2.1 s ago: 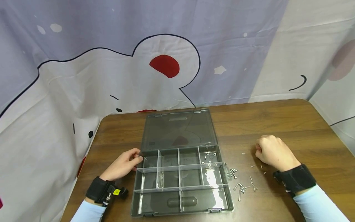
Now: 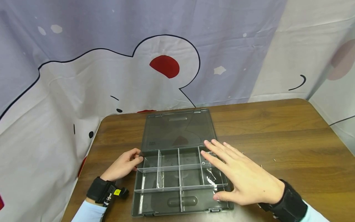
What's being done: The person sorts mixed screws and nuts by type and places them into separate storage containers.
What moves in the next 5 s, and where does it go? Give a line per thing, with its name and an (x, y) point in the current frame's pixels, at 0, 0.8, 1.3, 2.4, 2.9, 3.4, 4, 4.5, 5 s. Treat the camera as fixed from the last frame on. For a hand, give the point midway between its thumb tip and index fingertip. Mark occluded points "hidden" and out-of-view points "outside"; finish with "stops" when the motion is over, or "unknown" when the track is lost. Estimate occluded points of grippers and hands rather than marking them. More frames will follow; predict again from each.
small silver screw: (274, 160) hidden hidden (270, 164) (269, 166) (267, 165) (252, 164) (224, 174) (219, 173)
right hand: (205, 173) (250, 157) (269, 161) (272, 161) (268, 163) (266, 165) (253, 162) (225, 168) (219, 171)

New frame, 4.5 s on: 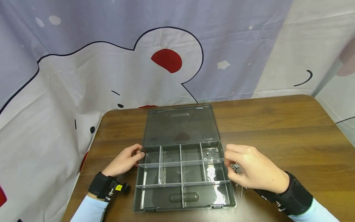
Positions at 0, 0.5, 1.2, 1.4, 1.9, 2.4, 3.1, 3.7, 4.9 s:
short silver screw: (267, 169) (267, 169) (267, 169) (267, 169) (267, 169) (266, 170) (257, 173) (232, 165) hidden
right hand: (228, 166) (222, 169) (218, 160) (232, 156) (260, 167) (262, 172) (259, 169) (232, 163) (246, 162)

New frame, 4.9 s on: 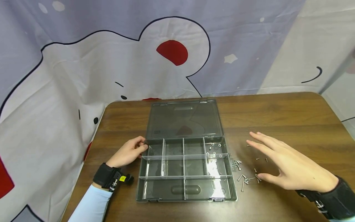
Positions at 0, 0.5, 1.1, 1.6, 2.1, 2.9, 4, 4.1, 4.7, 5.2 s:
long silver screw: (257, 178) (257, 178) (257, 176) (255, 175) (253, 172) (248, 171) (227, 165) (225, 165) hidden hidden
right hand: (249, 158) (251, 174) (255, 174) (255, 173) (252, 170) (250, 169) (227, 163) (221, 162) (231, 156) (258, 155)

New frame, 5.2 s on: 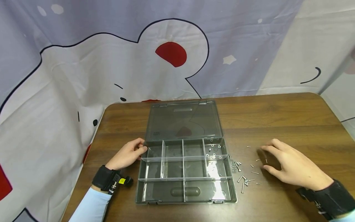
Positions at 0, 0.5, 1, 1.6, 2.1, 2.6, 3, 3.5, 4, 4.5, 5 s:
thin silver screw: (266, 160) (265, 161) (258, 162) (219, 152) (198, 149) (194, 153) (194, 153) hidden hidden hidden hidden
thin silver screw: (248, 147) (248, 147) (248, 147) (248, 147) (248, 147) (248, 147) (248, 147) (248, 147) (247, 147) (244, 149) (230, 145)
right hand: (257, 156) (262, 162) (260, 161) (222, 150) (201, 145) (192, 147) (214, 142) (238, 144) (245, 146) (245, 147) (232, 141)

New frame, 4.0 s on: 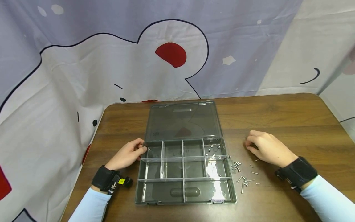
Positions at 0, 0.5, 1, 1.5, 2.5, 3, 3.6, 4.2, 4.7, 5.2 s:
thin silver screw: (246, 147) (243, 149) (229, 145) (204, 143) hidden hidden hidden hidden hidden hidden
thin silver screw: (251, 166) (251, 166) (251, 166) (251, 166) (251, 166) (251, 166) (251, 166) (249, 164) (235, 150) (206, 140)
right hand: (245, 146) (245, 148) (232, 142) (205, 141) (204, 140) (232, 141) (245, 163) (249, 163) (239, 148) (208, 138)

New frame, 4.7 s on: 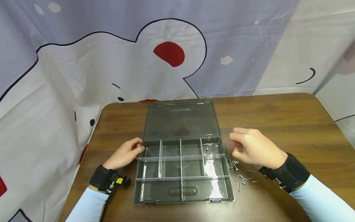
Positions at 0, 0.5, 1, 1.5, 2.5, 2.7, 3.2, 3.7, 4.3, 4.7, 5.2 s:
thin silver screw: (232, 149) (204, 140) (196, 142) (184, 153) (184, 153) (184, 153) (184, 153) (184, 153) (184, 153) hidden hidden
tiny silver screw: hidden hidden hidden hidden (255, 163) (255, 163) (256, 164) (243, 159) (210, 145) (196, 141) (190, 150)
right hand: (236, 147) (206, 137) (198, 139) (192, 138) (246, 156) (250, 161) (256, 163) (247, 156) (213, 141) (199, 137) (184, 140)

